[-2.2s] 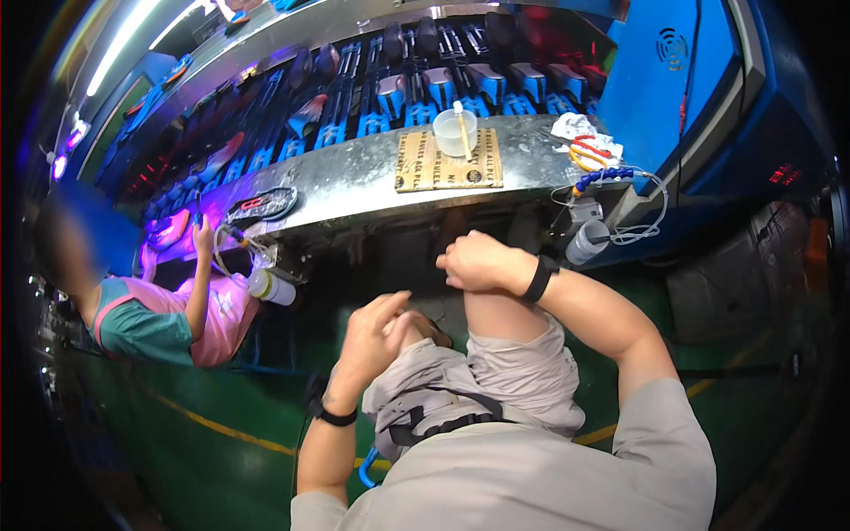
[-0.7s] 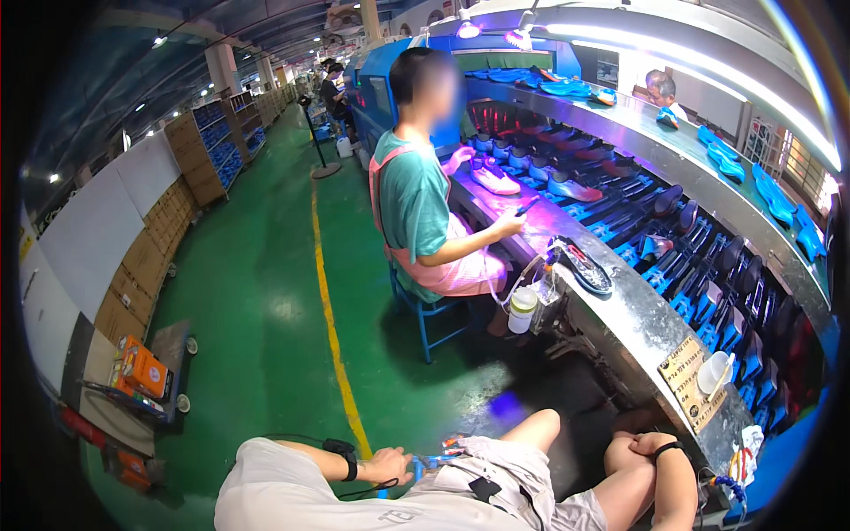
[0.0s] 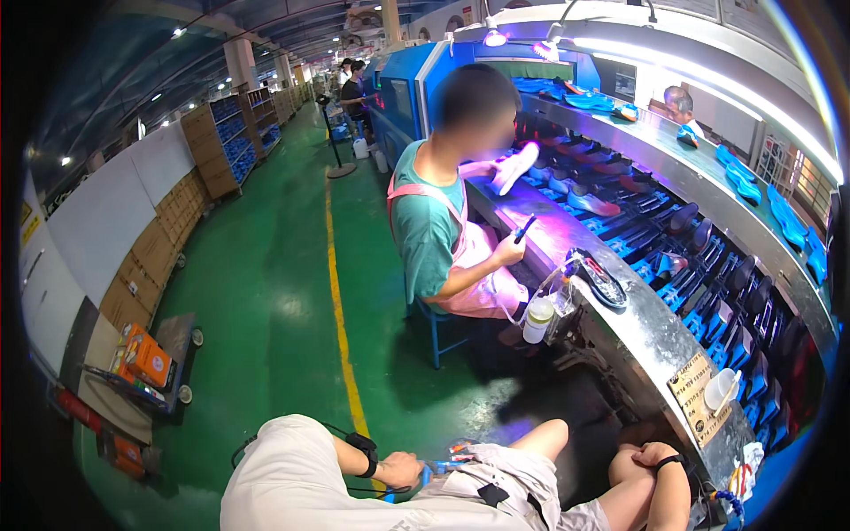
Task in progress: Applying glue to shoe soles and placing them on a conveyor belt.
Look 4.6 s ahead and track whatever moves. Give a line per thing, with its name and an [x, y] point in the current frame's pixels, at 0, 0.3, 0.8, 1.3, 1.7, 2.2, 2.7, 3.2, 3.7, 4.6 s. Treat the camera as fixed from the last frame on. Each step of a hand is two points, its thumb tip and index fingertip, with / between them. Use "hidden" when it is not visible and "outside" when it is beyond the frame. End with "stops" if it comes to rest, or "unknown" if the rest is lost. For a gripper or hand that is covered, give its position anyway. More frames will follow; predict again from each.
left hand: [416, 483]/[414, 470] [416, 482]/[415, 470] [417, 481]/[416, 468] [414, 478]/[412, 469] [413, 479]/[411, 466] [413, 476]/[410, 467] [410, 475]/[408, 466] [408, 475]/[406, 466] [410, 472]/[405, 464] [405, 472]/[401, 458]

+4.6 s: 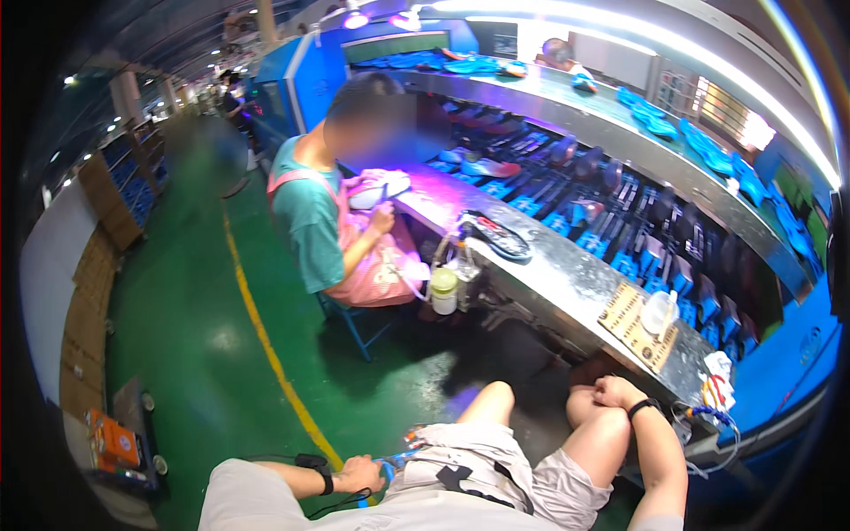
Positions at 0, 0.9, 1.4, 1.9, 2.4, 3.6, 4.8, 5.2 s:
right hand: [596, 398]/[597, 393] [596, 397]/[597, 394] [597, 398]/[598, 393] [597, 398]/[600, 392] [599, 399]/[600, 393] [597, 400]/[596, 392] [610, 385]/[611, 383] [662, 350]/[674, 318]

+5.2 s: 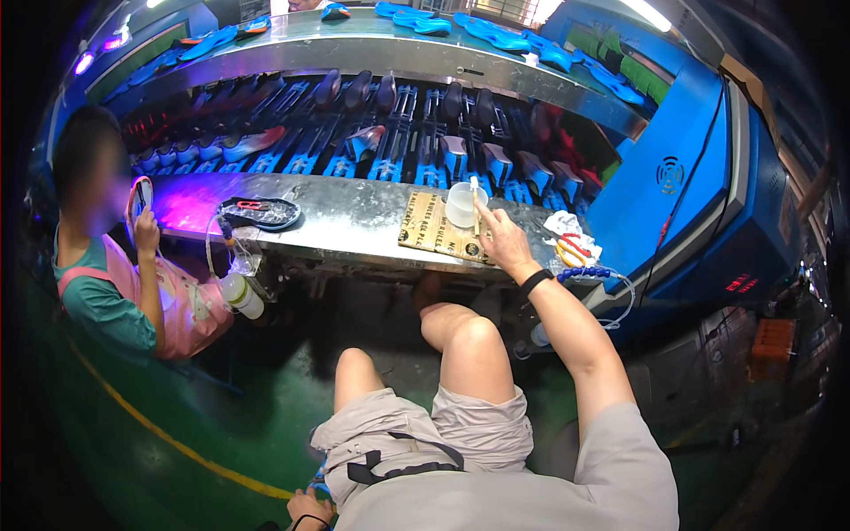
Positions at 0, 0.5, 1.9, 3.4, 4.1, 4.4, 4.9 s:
wooden-handled glue brush: [475, 203] [493, 194] [480, 210] stops
left hand: [328, 504]/[309, 492] [328, 506]/[310, 493] [330, 499]/[314, 489] [304, 497]/[293, 484] [294, 499]/[285, 489] [298, 500]/[290, 492] [302, 502]/[295, 496]
right hand: [483, 238]/[478, 202] [497, 193]/[496, 189] [499, 265]/[488, 240] [428, 322]/[426, 316] [425, 318]/[422, 317] [425, 322]/[424, 324] [422, 328]/[420, 328]

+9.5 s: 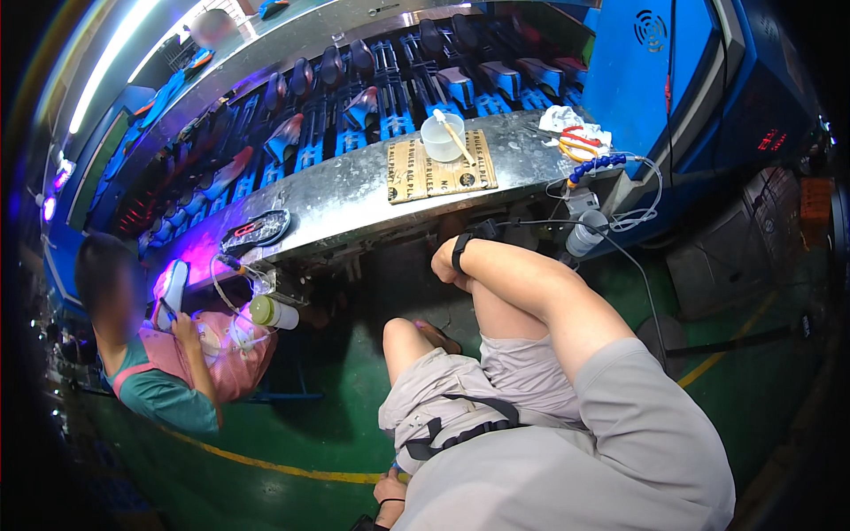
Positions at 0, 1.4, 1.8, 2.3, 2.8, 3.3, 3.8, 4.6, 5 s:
clear hose with glue nozzle: [639, 198] [639, 198] [639, 198] [639, 198] [639, 198] [639, 198] [639, 198] [663, 205] [661, 205]
left hand: [406, 477]/[395, 471] [414, 466]/[399, 464] [401, 405]/[392, 393] unknown
right hand: [454, 275]/[454, 277] [483, 321]/[478, 315] [513, 342]/[506, 329] [532, 335]/[527, 325] [534, 291]/[530, 283] [499, 290]/[498, 282] [517, 278]/[515, 268] [627, 202]/[624, 203] [625, 203]/[625, 203]

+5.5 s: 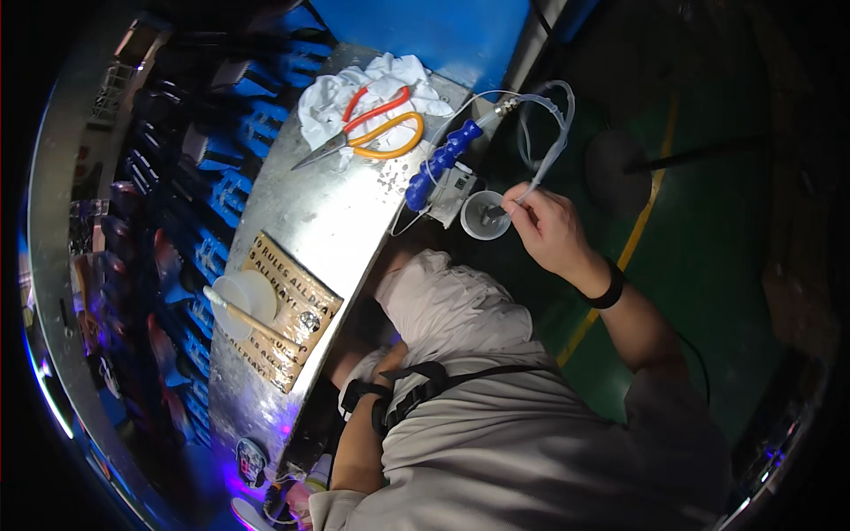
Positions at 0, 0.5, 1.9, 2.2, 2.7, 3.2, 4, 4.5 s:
wooden-handled glue brush: [250, 320] [250, 320] [261, 264] [220, 272] [215, 287] [230, 315] [257, 400] [239, 415]
blue shoe sole with orange edge: [73, 396] [73, 396] [78, 412] [89, 424] [90, 432] [246, 420] [257, 424] hidden
clear hose with glue nozzle: [547, 133] [530, 129] stops
right hand: [512, 201]/[511, 200] [532, 226]/[539, 220] [261, 253]/[259, 257] [215, 275]/[218, 278] [213, 303]/[220, 297] [225, 327]/[225, 317] [260, 406]/[247, 398] [245, 423]/[231, 420]

